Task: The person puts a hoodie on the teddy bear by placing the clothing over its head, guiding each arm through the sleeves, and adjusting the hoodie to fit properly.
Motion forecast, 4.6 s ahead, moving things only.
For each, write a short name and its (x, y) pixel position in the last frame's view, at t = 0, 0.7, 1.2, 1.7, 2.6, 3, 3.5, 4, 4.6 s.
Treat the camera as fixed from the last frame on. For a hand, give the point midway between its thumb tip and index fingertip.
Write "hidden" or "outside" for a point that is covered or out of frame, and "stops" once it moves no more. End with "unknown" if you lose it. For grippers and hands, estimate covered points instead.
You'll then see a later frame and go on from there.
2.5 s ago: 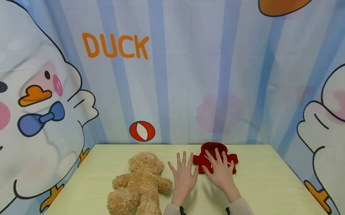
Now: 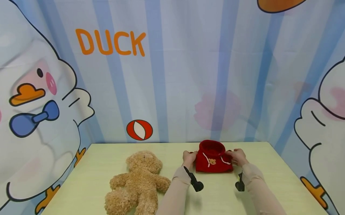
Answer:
small red hoodie: (213, 159) (211, 162) (200, 145) (165, 138) (144, 170) (160, 166) (196, 167) (195, 154) (191, 155)
tan teddy bear: (141, 183) (141, 183) (141, 183) (141, 183) (139, 195) (159, 189) (200, 192) (199, 186) (196, 185)
left hand: (193, 148) (194, 151) (185, 137) (153, 129) (133, 163) (149, 161) (181, 161) (180, 146) (178, 149)
right hand: (223, 148) (219, 153) (208, 139) (181, 133) (159, 166) (174, 165) (206, 166) (203, 150) (200, 154)

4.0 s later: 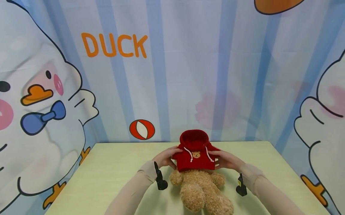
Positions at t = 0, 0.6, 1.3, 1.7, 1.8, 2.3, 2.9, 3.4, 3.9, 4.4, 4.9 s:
small red hoodie: (195, 152) (192, 153) (191, 143) (191, 130) (191, 128) (193, 131) (193, 133) (192, 132) (187, 127) (187, 129) (187, 131)
left hand: (181, 145) (180, 148) (178, 134) (177, 124) (177, 122) (185, 132) (183, 141) (181, 131) (180, 126) (179, 130) (179, 133)
right hand: (204, 148) (201, 153) (200, 135) (203, 123) (203, 121) (202, 124) (200, 130) (196, 134) (195, 128) (195, 132) (195, 133)

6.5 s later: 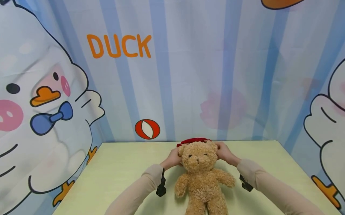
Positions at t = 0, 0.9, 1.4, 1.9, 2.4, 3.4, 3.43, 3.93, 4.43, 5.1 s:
small red hoodie: (193, 140) (192, 142) (198, 140) (200, 140) (200, 148) (199, 146) (199, 148) (198, 153) (196, 152) (199, 144)
tan teddy bear: (203, 183) (205, 184) (205, 185) (205, 185) (205, 186) (206, 185) (206, 185) (205, 186) (203, 185) (202, 175)
left hand: (184, 149) (186, 146) (185, 150) (186, 158) (192, 159) (195, 159) (195, 158) (193, 163) (177, 145) (180, 139)
right hand: (208, 146) (210, 141) (208, 145) (208, 154) (208, 161) (207, 158) (206, 158) (205, 162) (207, 162) (212, 136)

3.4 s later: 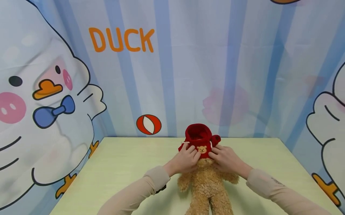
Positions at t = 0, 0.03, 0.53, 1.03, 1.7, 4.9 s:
tan teddy bear: (206, 181) (207, 181) (206, 182) (204, 181) (203, 171) (201, 172)
left hand: (196, 155) (196, 155) (194, 160) (178, 142) (181, 135) (179, 140)
right hand: (208, 154) (208, 154) (207, 158) (208, 158) (213, 132) (207, 141)

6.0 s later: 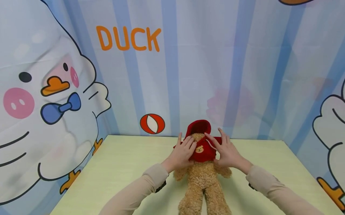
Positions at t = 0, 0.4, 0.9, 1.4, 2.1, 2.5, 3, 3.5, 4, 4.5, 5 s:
small red hoodie: (202, 146) (200, 149) (201, 150) (201, 139) (199, 139) (203, 139) (198, 122) (201, 134) (202, 133) (203, 135) (204, 138)
tan teddy bear: (203, 176) (202, 176) (203, 176) (202, 176) (202, 176) (203, 173) (209, 154) (204, 165) (202, 166) stops
left hand: (193, 148) (192, 148) (193, 149) (193, 154) (190, 157) (196, 148) (198, 133) (193, 132) (196, 135) (194, 139) (195, 140)
right hand: (206, 144) (201, 147) (204, 149) (204, 153) (213, 137) (216, 137) (210, 128) (211, 134) (203, 141) (208, 133) (209, 140)

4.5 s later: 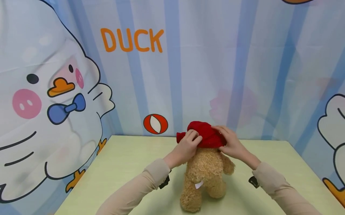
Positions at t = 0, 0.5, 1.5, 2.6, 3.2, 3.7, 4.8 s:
small red hoodie: (205, 135) (206, 139) (207, 140) (212, 145) (211, 159) (210, 153) (207, 157)
tan teddy bear: (205, 167) (204, 169) (210, 170) (214, 172) (210, 176) (210, 175) (210, 178)
left hand: (197, 139) (198, 140) (195, 136) (204, 140) (200, 148) (197, 147) (199, 162)
right hand: (210, 134) (212, 140) (214, 140) (215, 141) (213, 155) (215, 148) (213, 159)

